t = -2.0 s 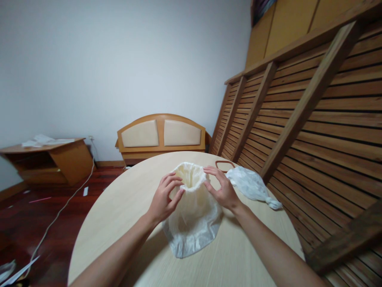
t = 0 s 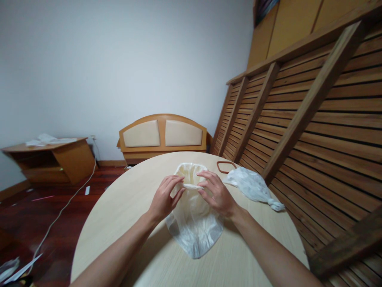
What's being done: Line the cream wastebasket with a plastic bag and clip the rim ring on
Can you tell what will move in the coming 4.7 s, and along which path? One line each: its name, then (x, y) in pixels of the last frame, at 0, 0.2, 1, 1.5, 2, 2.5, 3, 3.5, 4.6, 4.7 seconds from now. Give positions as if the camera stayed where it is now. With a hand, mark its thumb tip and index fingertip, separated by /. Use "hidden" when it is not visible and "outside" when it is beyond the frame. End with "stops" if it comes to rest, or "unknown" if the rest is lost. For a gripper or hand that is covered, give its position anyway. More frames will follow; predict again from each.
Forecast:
cream wastebasket: (192, 199) (192, 198) (191, 198) (191, 193) (191, 188) stops
translucent white plastic liner bag: (193, 214) (193, 215) (194, 213) (194, 210) (194, 206) (194, 205) stops
brown rim ring: (226, 167) (226, 167) (226, 167) (226, 167) (226, 167) (226, 167) (225, 166) (216, 170) (186, 169) (183, 167)
left hand: (183, 188)/(186, 181) (181, 187)/(183, 182) (184, 188)/(188, 185) (183, 190)/(178, 170) (190, 204)/(172, 174) (187, 201)/(169, 169) (186, 200)/(171, 170) (179, 188)/(182, 175) (172, 177)/(171, 175) (169, 174)/(168, 173)
right hand: (199, 190)/(196, 187) (198, 191)/(194, 185) (196, 191)/(190, 184) (196, 195)/(198, 172) unknown

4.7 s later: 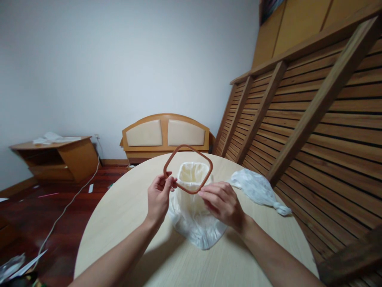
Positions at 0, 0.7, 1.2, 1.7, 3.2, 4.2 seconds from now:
cream wastebasket: (195, 191) (195, 190) (191, 205) stops
translucent white plastic liner bag: (196, 210) (197, 209) (194, 225) stops
brown rim ring: (188, 169) (169, 161) (178, 166) (168, 171) (191, 181) (191, 182)
left hand: (172, 176)/(172, 174) (160, 168)/(161, 170) (165, 169)/(164, 167) (168, 171)/(167, 166) (170, 174)/(176, 170) (170, 174)/(179, 172)
right hand: (205, 198)/(198, 194) (206, 187)/(201, 186) (207, 200)/(202, 198) (208, 197)/(208, 170) (208, 188)/(205, 182) (208, 190)/(203, 179)

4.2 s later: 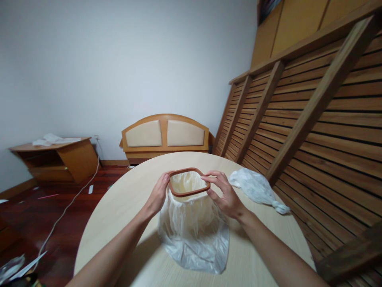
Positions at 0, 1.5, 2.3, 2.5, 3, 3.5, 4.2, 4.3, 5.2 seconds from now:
translucent white plastic liner bag: (193, 225) (192, 225) (193, 227) (193, 227) (193, 227) (193, 227) (197, 234) stops
brown rim ring: (189, 182) (188, 185) (189, 185) (189, 184) (189, 186) (189, 186) (192, 191) stops
left hand: (168, 174)/(177, 172) (170, 177)/(174, 170) (172, 182)/(180, 177) (173, 182)/(180, 177) (173, 182)/(181, 177) (173, 183)/(180, 177) stops
right hand: (207, 189)/(201, 179) (199, 200)/(192, 191) (194, 202)/(187, 198) (194, 202)/(187, 198) (194, 203)/(187, 200) (194, 203)/(187, 201) (210, 197)/(199, 176) (210, 198)/(199, 176) (211, 198)/(199, 182)

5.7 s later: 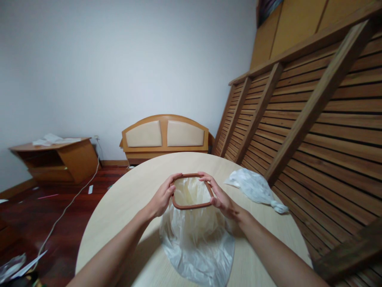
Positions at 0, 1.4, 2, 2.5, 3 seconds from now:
cream wastebasket: (193, 210) (196, 207) (195, 206) (194, 188) (193, 182)
translucent white plastic liner bag: (196, 233) (199, 230) (198, 229) (198, 205) (193, 198)
brown rim ring: (192, 191) (195, 187) (194, 187) (194, 173) (193, 169)
left hand: (175, 185)/(182, 175) (189, 202)/(191, 180) (194, 207)/(188, 182) unknown
right hand: (212, 200)/(200, 182) (201, 204)/(198, 174) (206, 202)/(198, 175) (199, 195)/(210, 167) (199, 206)/(196, 195)

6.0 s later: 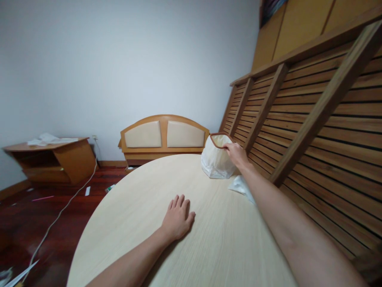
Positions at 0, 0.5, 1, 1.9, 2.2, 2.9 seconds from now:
cream wastebasket: (219, 155) (225, 158) (226, 162) (230, 162) stops
translucent white plastic liner bag: (217, 161) (223, 164) (224, 167) (228, 167) stops
brown rim ring: (221, 141) (228, 149) (229, 151) stops
right hand: (225, 149)/(222, 147) (233, 155)/(230, 154) (234, 157)/(231, 155) (218, 181)/(217, 170) (197, 214)/(198, 199) unknown

